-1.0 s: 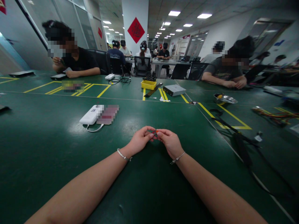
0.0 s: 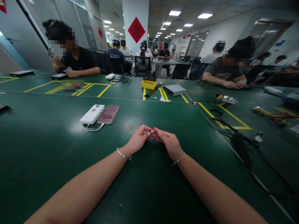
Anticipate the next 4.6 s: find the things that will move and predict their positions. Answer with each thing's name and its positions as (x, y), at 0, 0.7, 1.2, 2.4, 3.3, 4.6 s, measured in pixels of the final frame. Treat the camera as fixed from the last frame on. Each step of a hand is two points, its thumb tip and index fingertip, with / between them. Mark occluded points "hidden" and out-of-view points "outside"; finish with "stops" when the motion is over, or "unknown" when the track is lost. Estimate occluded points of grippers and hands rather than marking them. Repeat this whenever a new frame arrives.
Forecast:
left hand: (152, 133)/(152, 133) (152, 134)/(152, 133) (152, 134)/(152, 133) (153, 138)/(155, 133) (154, 141)/(157, 135) (154, 141)/(158, 136)

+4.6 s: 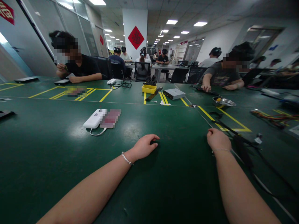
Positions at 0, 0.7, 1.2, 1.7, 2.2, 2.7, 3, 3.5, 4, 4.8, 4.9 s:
small red-orange plastic cap: hidden hidden (212, 138) (212, 138) (189, 138) (164, 137) (161, 136) stops
left hand: (157, 145)/(160, 139) (157, 145)/(160, 140) (157, 139)/(158, 135) (152, 133)/(154, 132) (153, 137)/(154, 130) (156, 139)/(156, 136) (156, 140)/(156, 138) (156, 140)/(155, 137) (156, 141)/(155, 137) (154, 135)/(158, 136) (154, 134)/(157, 136)
right hand: (209, 132)/(208, 131) (212, 132)/(209, 131) (170, 134)/(165, 130) (187, 130)/(188, 125) (192, 133)/(191, 134) (164, 135)/(165, 134) (164, 138)/(163, 135) (163, 136)/(162, 136) (162, 138)/(163, 135) (163, 135)/(161, 134) (163, 135)/(161, 134)

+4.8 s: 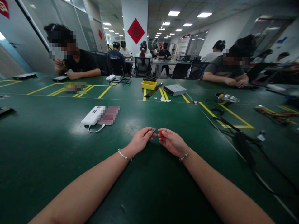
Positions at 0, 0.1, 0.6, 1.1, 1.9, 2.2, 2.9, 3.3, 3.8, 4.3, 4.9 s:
small red-orange plastic cap: (160, 133) (160, 133) (160, 132) (157, 134) (154, 132) (154, 132) (155, 132) (167, 129) hidden hidden (211, 133)
small black and silver switch component: (153, 130) (153, 129) (156, 131) (155, 134) (152, 133) (152, 133) (153, 133) (166, 130) hidden hidden (212, 134)
left hand: (153, 132)/(157, 133) (153, 131)/(156, 133) (155, 135)/(156, 132) (154, 137)/(154, 135) (153, 134)/(151, 135) (153, 134)/(151, 135) (153, 135)/(151, 135) (154, 138)/(154, 131) (152, 137)/(154, 135) (152, 137)/(154, 134) (153, 139)/(155, 132)
right hand: (162, 132)/(160, 131) (162, 132)/(160, 131) (162, 133)/(161, 131) (158, 132)/(160, 132) (158, 132)/(154, 131) (158, 132)/(154, 132) (158, 133)/(155, 131) (170, 128)/(169, 128) (214, 132)/(212, 133) (193, 126)/(191, 122) (189, 129)/(185, 125)

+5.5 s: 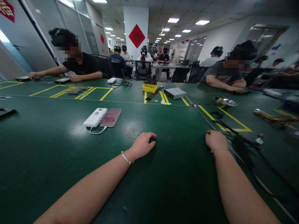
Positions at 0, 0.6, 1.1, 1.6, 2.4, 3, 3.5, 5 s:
small red-orange plastic cap: (211, 136) (211, 136) (211, 136) (211, 136) hidden hidden (161, 134) (159, 136)
left hand: (154, 142)/(157, 138) (155, 142)/(157, 138) (155, 142)/(157, 138) (157, 139)/(158, 135) (150, 131)/(154, 131) (155, 138)/(156, 134) (156, 136)/(157, 135) (154, 140)/(155, 136)
right hand: (207, 135)/(206, 134) (205, 131)/(205, 133) (205, 130)/(206, 130) (160, 139)/(158, 135) (204, 135)/(204, 133) (166, 136)/(166, 134) (162, 135)/(162, 134) (160, 139)/(160, 136)

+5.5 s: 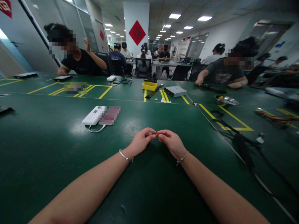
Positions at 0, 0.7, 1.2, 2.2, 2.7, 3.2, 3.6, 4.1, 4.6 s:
small red-orange plastic cap: (157, 133) (157, 134) (154, 132) (155, 133) (187, 127) (201, 131) (214, 135) stops
small black and silver switch component: (156, 134) (155, 134) (153, 133) (154, 134) (186, 127) (201, 131) (213, 134) (213, 134) hidden
right hand: (159, 136)/(158, 133) (158, 134)/(156, 132) (158, 134)/(155, 130) (157, 136)/(155, 131) (187, 126)/(186, 125) (214, 134)/(212, 135) (189, 126)/(186, 122) (160, 142)/(157, 131) (211, 139)/(206, 133)

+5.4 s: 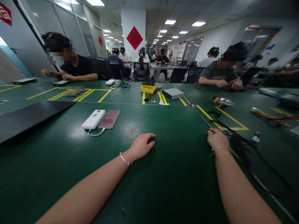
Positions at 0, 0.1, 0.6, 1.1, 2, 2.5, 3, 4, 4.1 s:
small red-orange plastic cap: (210, 136) (210, 136) (210, 136) hidden hidden (158, 137) (162, 134) (157, 135) (156, 134)
left hand: (154, 142)/(156, 137) (154, 142)/(156, 137) (155, 140)/(156, 138) (151, 134)/(153, 133) (155, 140)/(156, 135) (156, 142)/(155, 138) (153, 136)/(155, 134) (155, 139)/(155, 137) (155, 139)/(154, 136)
right hand: (209, 131)/(208, 131) (206, 130)/(206, 129) (154, 143)/(152, 140) (205, 132)/(210, 131) (161, 139)/(161, 134) (159, 141)/(156, 138) (162, 132)/(160, 134) (157, 138)/(157, 135) (157, 137)/(155, 134)

